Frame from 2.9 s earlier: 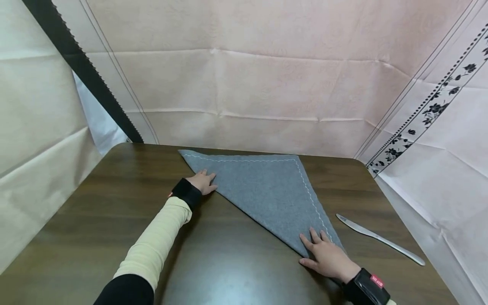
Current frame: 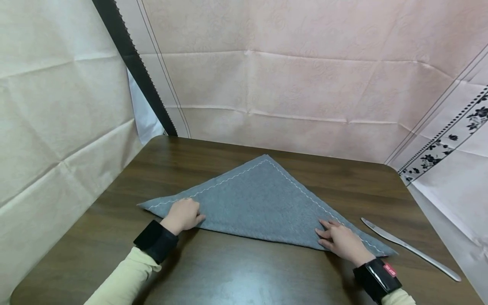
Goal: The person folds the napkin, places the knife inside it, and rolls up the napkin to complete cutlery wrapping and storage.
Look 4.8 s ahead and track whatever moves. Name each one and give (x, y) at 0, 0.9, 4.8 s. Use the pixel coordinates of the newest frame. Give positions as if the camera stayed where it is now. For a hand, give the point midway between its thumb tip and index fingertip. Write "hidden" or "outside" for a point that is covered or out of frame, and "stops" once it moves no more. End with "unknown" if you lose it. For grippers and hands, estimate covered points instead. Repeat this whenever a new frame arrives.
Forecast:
gray cloth napkin with white stitching: (262, 203) (263, 211) (271, 222)
left hand: (198, 219) (182, 220) (167, 230)
right hand: (316, 239) (348, 259) unknown

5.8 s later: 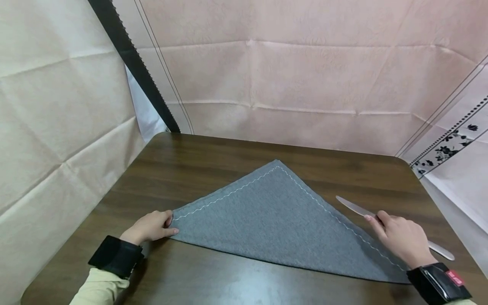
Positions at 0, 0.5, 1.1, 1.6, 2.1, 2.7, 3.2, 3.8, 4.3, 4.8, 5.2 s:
silver table knife: (391, 226) (370, 221) (338, 219) (319, 221) (292, 224) (273, 240) (273, 245) stops
left hand: (172, 229) (172, 229) (172, 229) (172, 229) (171, 229) (172, 228) (171, 228) (172, 228) (172, 229) (171, 228) (154, 218)
right hand: (372, 222) (351, 219) (324, 219) (306, 221) (282, 225) (264, 243) (264, 244) (264, 243) (265, 242) (258, 242) (246, 248)

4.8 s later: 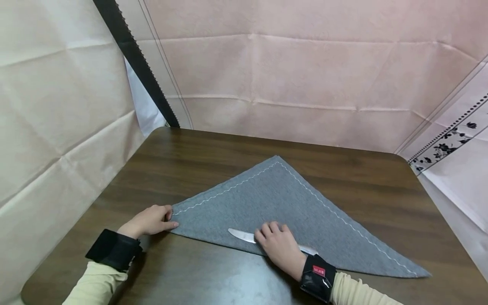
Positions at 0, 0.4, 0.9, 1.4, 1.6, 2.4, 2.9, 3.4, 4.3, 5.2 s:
left hand: (171, 223) (153, 213) (150, 215) (178, 209) (192, 217) (214, 215) (207, 222) (204, 223) (212, 231) (227, 238)
right hand: (257, 237) (246, 243) (244, 242) (245, 242) (246, 244) (215, 218) (220, 215) (219, 216) (272, 219) (310, 236)

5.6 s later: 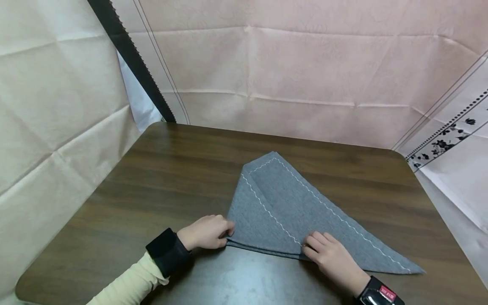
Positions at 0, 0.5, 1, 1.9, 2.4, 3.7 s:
left hand: (227, 239) (248, 201) (244, 193) (241, 229) (228, 242) (277, 246)
right hand: (304, 250) (307, 258) (306, 265) (309, 266) stops

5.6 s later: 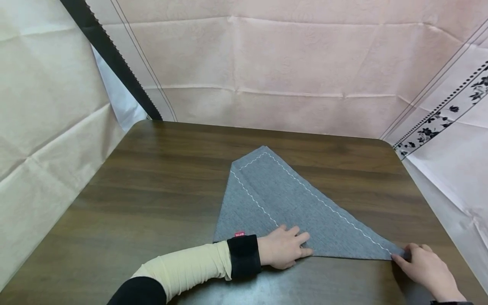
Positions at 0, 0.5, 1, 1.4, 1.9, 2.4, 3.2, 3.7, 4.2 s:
left hand: (304, 259) (303, 260) (323, 232) (325, 224) (298, 212) (249, 208) (211, 233) (212, 238) (215, 240)
right hand: (396, 256) (396, 237) (355, 221) (332, 222) (325, 233) (310, 238) (300, 247) (285, 215) (286, 192)

